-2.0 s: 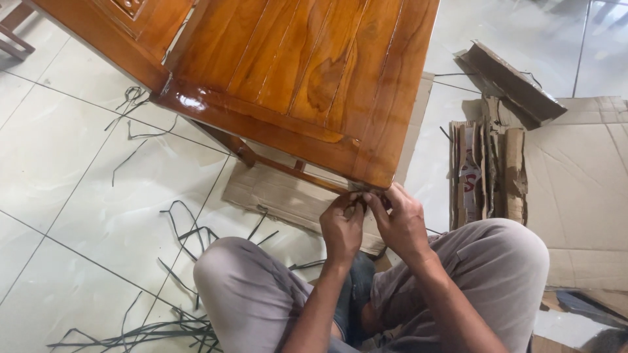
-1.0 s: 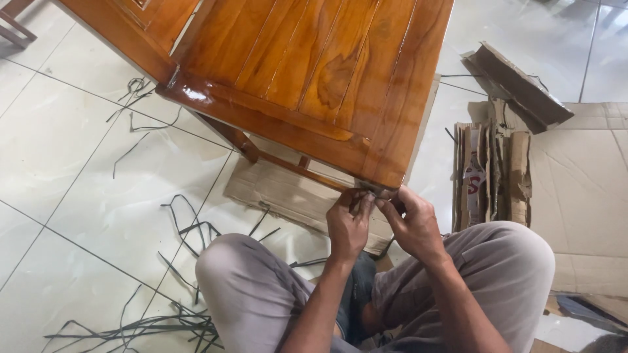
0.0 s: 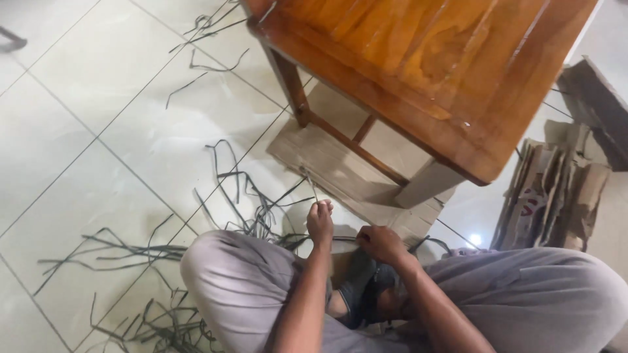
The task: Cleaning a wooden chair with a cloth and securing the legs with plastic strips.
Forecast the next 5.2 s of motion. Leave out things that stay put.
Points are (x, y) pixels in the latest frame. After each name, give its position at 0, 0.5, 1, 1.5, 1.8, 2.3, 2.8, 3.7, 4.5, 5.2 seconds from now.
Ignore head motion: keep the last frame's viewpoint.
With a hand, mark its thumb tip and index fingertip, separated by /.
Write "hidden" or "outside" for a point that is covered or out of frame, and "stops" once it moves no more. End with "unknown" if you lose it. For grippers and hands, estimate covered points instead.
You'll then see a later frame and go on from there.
short dark plastic strip: (314, 190) (313, 207) stops
thin curved dark plastic strip: hidden (293, 216) (292, 193) (318, 205) (343, 198) stops
long dark plastic strip: hidden hidden hidden hidden hidden (274, 208) (272, 202) (284, 207) (294, 203) (293, 202)
left hand: (322, 201)/(330, 202) (307, 222)/(306, 219) (296, 200)/(290, 198) (323, 204)/(320, 198) (319, 216)/(317, 210) (277, 216)/(270, 218) (282, 213)/(279, 206) (288, 219)/(285, 213) (300, 205)/(295, 201) (289, 201)/(286, 197)
right hand: (362, 241)/(363, 240) (343, 249)/(343, 246) (341, 232)/(338, 228) (319, 228)/(316, 222) (329, 249)/(330, 246) (334, 248)/(335, 243) (335, 247)/(336, 242) (338, 245)/(340, 240) (323, 217)/(321, 212) (327, 254)/(325, 256)

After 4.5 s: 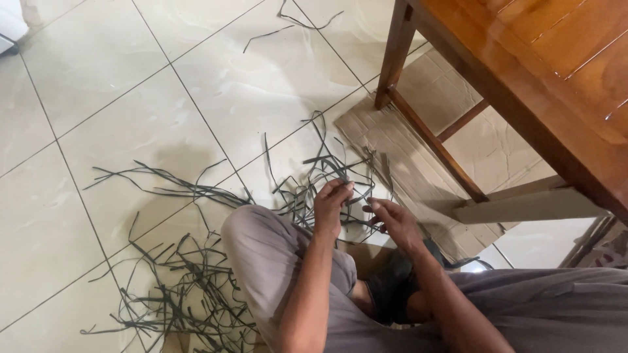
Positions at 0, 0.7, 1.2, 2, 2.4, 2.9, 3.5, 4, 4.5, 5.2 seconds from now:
long dark plastic strip: (345, 182) (341, 183) (359, 193) (396, 194) (405, 198) (516, 218) (545, 197) (512, 188) (515, 178) (530, 180)
left hand: (352, 186)/(346, 181) (338, 181)/(334, 175) (349, 185)/(345, 179) (326, 184)/(303, 176) (408, 195)/(407, 198) (474, 202)/(460, 175) (533, 207)/(526, 172) (485, 171)/(492, 167) (501, 164)/(503, 169) (520, 178)/(517, 187)
right hand: (373, 204)/(370, 199) (363, 242)/(360, 244) (380, 215)/(378, 209) (396, 203)/(395, 205) (405, 210)/(405, 213) (530, 228)/(524, 237) (587, 193)/(589, 182) (528, 179)/(568, 163) (524, 178)/(564, 167) (527, 175)/(566, 171)

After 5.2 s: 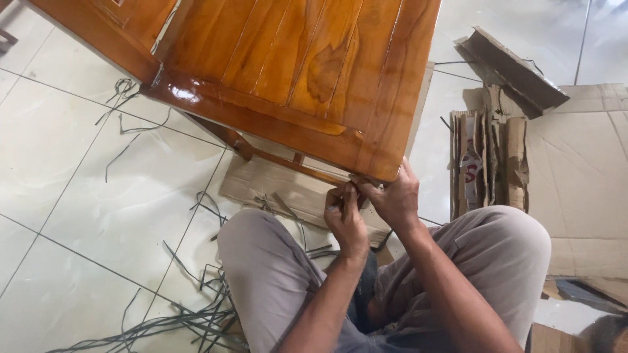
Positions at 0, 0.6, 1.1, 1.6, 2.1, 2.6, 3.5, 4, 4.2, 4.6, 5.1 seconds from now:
long dark plastic strip: (357, 183) (366, 188) (378, 185) (371, 193) (376, 193) (364, 189) (363, 187) (367, 187) (366, 188) (370, 188) (375, 189)
left hand: (349, 186)/(353, 192) (356, 193)/(359, 199) (368, 185)/(368, 190) (366, 191)/(361, 193) (368, 198)/(362, 201) (366, 211)/(369, 204) (359, 188)/(362, 190) (367, 194)/(369, 198) (380, 197)/(377, 202) (367, 196)/(371, 192) (373, 189)/(374, 188)
right hand: (353, 180)/(374, 163) (359, 188)/(381, 176) (385, 191)/(381, 189) (371, 208)/(369, 204) (398, 193)/(386, 201) (362, 195)/(360, 196) (366, 195)/(370, 196) (371, 197)/(377, 200) (370, 197)/(375, 201) (373, 199)/(380, 202) (383, 205)/(389, 209)

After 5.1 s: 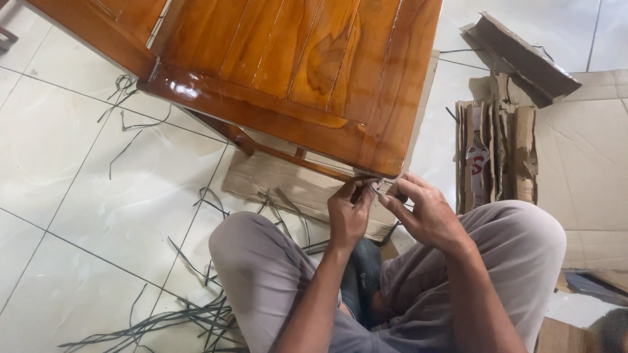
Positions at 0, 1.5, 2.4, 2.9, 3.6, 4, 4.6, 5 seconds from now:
long dark plastic strip: (377, 184) (376, 186) (379, 183) (374, 181) (381, 182) (385, 179) (392, 178) (387, 180)
left hand: (375, 184)/(375, 183) (375, 193)/(372, 197) (366, 183)/(369, 186) (373, 188)/(376, 182) (371, 188)/(368, 191) (365, 188)/(364, 190) (371, 186)/(380, 192) (357, 180)/(369, 194)
right hand: (385, 201)/(392, 205) (384, 193)/(377, 184) (383, 186)/(382, 187) (382, 186)/(379, 183) (396, 178)/(399, 170) (406, 161)/(413, 153) (413, 166)/(407, 166) (405, 153)/(404, 156)

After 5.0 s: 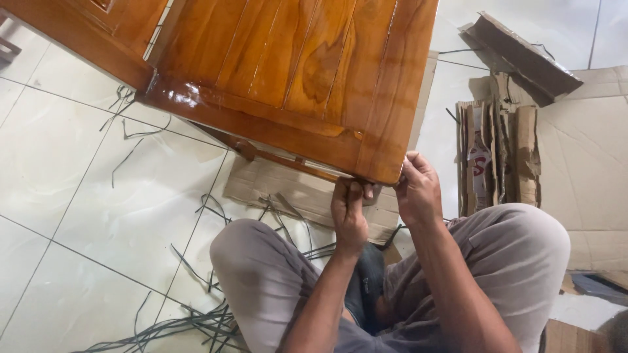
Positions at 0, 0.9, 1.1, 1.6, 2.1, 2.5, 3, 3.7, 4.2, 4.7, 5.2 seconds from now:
left hand: (354, 184)/(366, 199) (362, 185)/(371, 188) (366, 186)/(366, 180) (376, 180)/(369, 179) (384, 177)/(387, 174) (383, 176)/(388, 174) (376, 176)/(381, 176) (377, 180)/(379, 182) (372, 179)/(374, 181) (372, 181)/(373, 182) (375, 188)/(376, 183)
right hand: (403, 156)/(401, 159) (391, 169)/(392, 162) (393, 171)/(393, 164) (387, 178)/(392, 172) (389, 185)/(387, 186) (387, 186)/(384, 189) (387, 181)/(388, 180) (385, 178)/(387, 177) (379, 183)/(376, 177) stops

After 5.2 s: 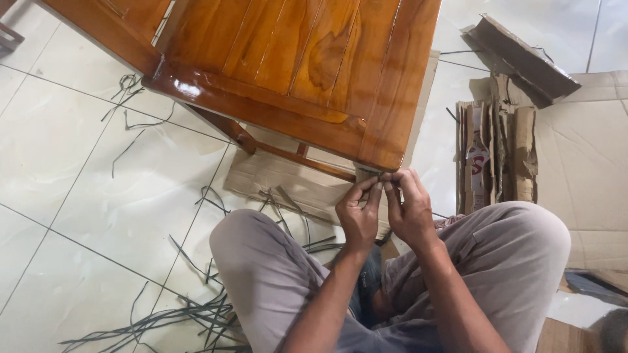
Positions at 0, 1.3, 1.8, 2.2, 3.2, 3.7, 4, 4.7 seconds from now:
thin curved dark plastic strip: (307, 224) (307, 224) (307, 224) (307, 224) (307, 224) (307, 224) (307, 224) (274, 217)
left hand: (379, 185)/(380, 181) (371, 179)/(372, 180) (377, 175)/(374, 184) (378, 175)/(374, 185) (355, 183)/(358, 164) (348, 217)/(346, 210) (320, 233)/(317, 228) (298, 225)/(297, 221)
right hand: (386, 181)/(382, 178) (400, 172)/(407, 166) (388, 175)/(389, 172) (393, 172)/(395, 174) (366, 190)/(379, 181) (360, 200)/(377, 181) (353, 213)/(363, 205) (335, 224)/(338, 218)

